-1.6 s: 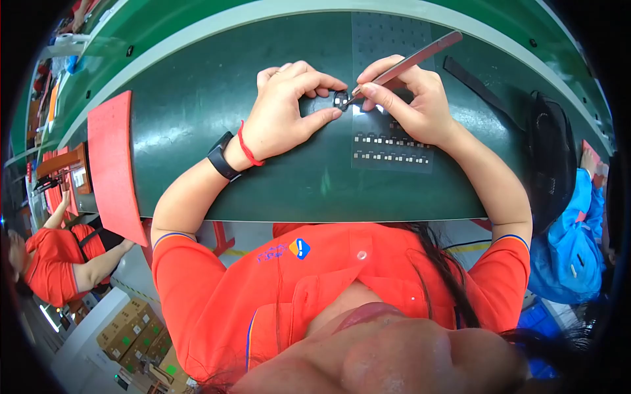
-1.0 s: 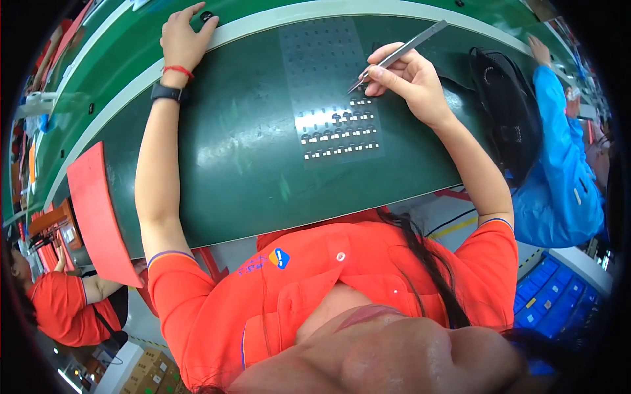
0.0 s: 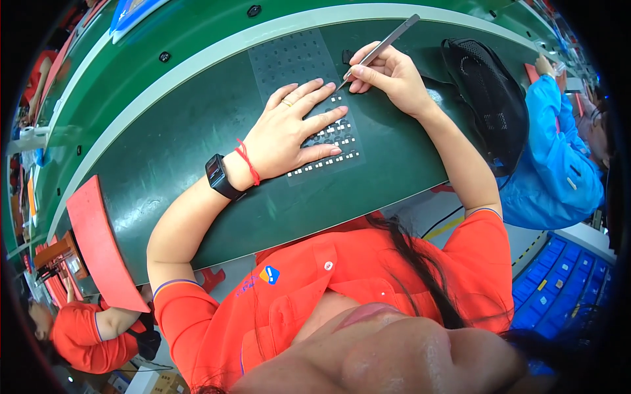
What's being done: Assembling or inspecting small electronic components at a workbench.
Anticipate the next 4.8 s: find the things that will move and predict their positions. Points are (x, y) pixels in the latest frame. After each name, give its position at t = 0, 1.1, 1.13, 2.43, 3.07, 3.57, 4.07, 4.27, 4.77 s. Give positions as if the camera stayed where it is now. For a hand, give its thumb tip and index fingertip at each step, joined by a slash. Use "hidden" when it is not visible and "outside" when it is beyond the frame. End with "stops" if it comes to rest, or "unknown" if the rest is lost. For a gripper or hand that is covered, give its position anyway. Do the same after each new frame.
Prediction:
metal tweezers: (379, 50) (390, 45) (389, 46) (280, 43) (276, 54) stops
small flex circuit with two contacts: (336, 98) (350, 78) (349, 80) (242, 105) (239, 120) stops
left hand: (337, 149)/(345, 111) (322, 106)/(327, 72) (304, 82)/(306, 51) (247, 130)/(236, 107) (249, 132)/(245, 110) stops
right hand: (357, 69)/(353, 62) (378, 50)/(372, 45) (376, 51)/(370, 47) (265, 57)/(263, 55) (256, 80)/(254, 74) stops

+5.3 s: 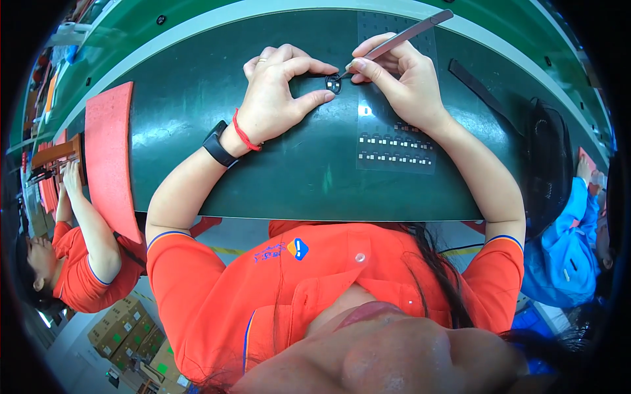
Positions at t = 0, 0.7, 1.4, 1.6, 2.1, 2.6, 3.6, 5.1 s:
metal tweezers: (396, 42) (403, 76) (404, 47) (403, 43) (402, 43) (397, 44) (461, 75) (472, 84)
round black plastic housing: (333, 84) (332, 83) (332, 83) (333, 84) (334, 85) (335, 85) outside outside
small flex circuit with two contacts: (333, 85) (334, 85) (334, 84) (334, 84) (336, 84) (336, 84) outside hidden
right hand: (360, 63)/(357, 53) (360, 80)/(359, 71) (367, 65)/(363, 55) (366, 63)/(361, 52) (365, 64)/(362, 53) (365, 67)/(360, 57) (435, 84)/(430, 73) (445, 97)/(442, 88)

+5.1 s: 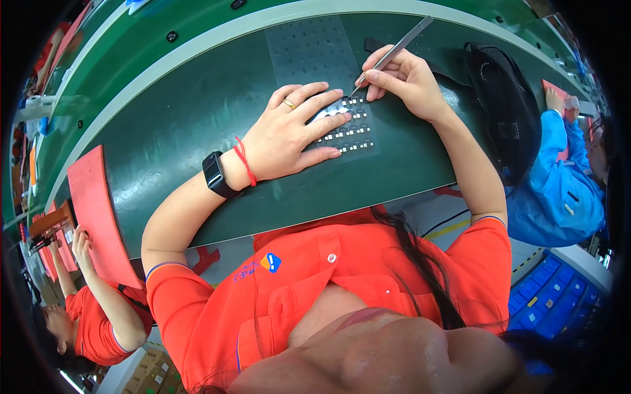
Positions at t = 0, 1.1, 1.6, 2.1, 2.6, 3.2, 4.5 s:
metal tweezers: (393, 53) (385, 46) (308, 51) (311, 52) (312, 54) (314, 55) (322, 89)
round black plastic housing: hidden (245, 98) (235, 127) (240, 120) (243, 120) (243, 119) (256, 117)
small flex circuit with two contacts: (349, 101) (343, 85) (269, 113) stops
left hand: (337, 150)/(347, 117) (259, 97)/(264, 77) (268, 129)/(263, 101) (271, 130)/(272, 106) (271, 129)/(276, 105) (273, 129)/(277, 107) (267, 127)/(268, 106)
right hand: (370, 75)/(367, 68) (372, 50)/(364, 46) (289, 69)/(286, 64) (290, 76)/(285, 68) (291, 78)/(288, 70) (292, 79)/(288, 72) (289, 107)/(284, 100)

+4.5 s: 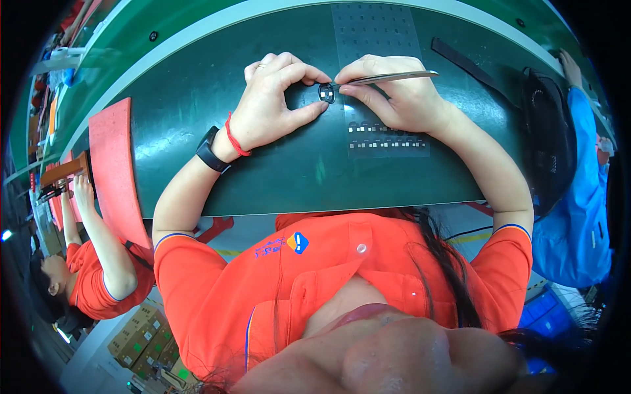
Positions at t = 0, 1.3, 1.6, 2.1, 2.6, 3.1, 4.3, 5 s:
metal tweezers: (386, 78) (470, 58) (461, 60) (461, 60) (472, 57) (471, 55) (380, 17) (373, 19)
round black plastic housing: (326, 93) outside stops
small flex circuit with two contacts: (416, 98) (416, 98) (416, 98) (416, 99) (430, 86) (429, 86) (327, 68) (326, 73)
left hand: (318, 104)/(323, 83) (398, 151)/(418, 111) (395, 146)/(420, 112) unknown
right hand: (348, 89)/(344, 80) (444, 75)/(437, 65) (442, 73)/(435, 65) (446, 71)/(438, 63) (463, 62)/(453, 54) (463, 62)/(455, 56) (358, 31)/(353, 24) (349, 37)/(346, 30)

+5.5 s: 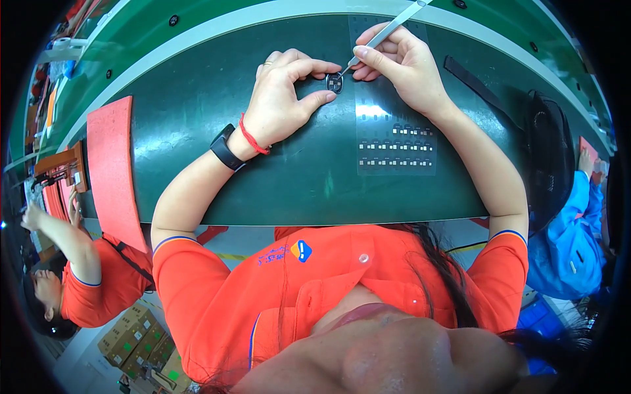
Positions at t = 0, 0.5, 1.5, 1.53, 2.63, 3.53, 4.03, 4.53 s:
metal tweezers: (385, 33) (382, 40) (411, 57) (411, 56) (398, 38) (458, 95) stops
round black plastic housing: (334, 83) (337, 82) (343, 82) (343, 82) (343, 81) outside stops
left hand: (331, 96)/(336, 73) (332, 95)/(340, 72) (337, 92)/(341, 72) (337, 92)/(341, 72) (334, 90)/(342, 68) (382, 160)/(402, 125) (380, 167)/(401, 138) (381, 168)/(402, 138)
right hand: (362, 52)/(359, 42) (363, 54)/(360, 45) (370, 73)/(365, 64) (370, 72)/(366, 63) (367, 58)/(365, 49) (434, 109)/(431, 95) (432, 109)/(427, 98) (434, 109)/(428, 100)

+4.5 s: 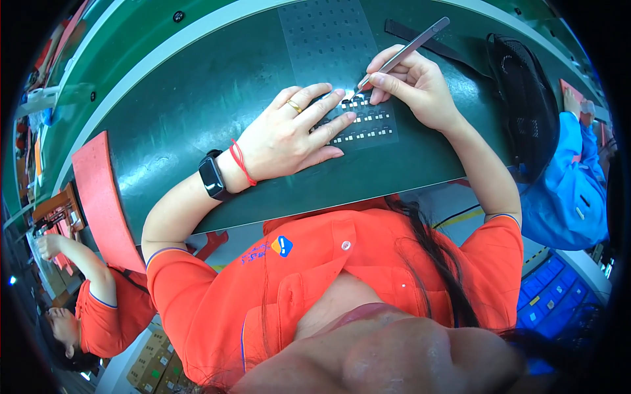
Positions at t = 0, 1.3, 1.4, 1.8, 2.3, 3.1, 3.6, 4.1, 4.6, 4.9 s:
metal tweezers: (402, 55) (345, 19) (336, 17) (329, 27) (327, 27) (327, 28) (328, 27) (334, 31) (347, 57) (345, 41)
small flex circuit with two contacts: (348, 103) (295, 75) (285, 73) (280, 83) (283, 86) stops
left hand: (338, 150)/(351, 114) (283, 100)/(286, 69) (282, 99)/(281, 69) (281, 99)/(283, 74) stops
right hand: (379, 77)/(371, 69) (330, 28)/(322, 24) (320, 28)/(312, 24) (308, 42)/(302, 38) (305, 46)/(300, 40) (303, 48)/(300, 41) (305, 49)/(300, 43) (304, 61)/(301, 52) (308, 79)/(301, 69) (311, 68)/(304, 59)

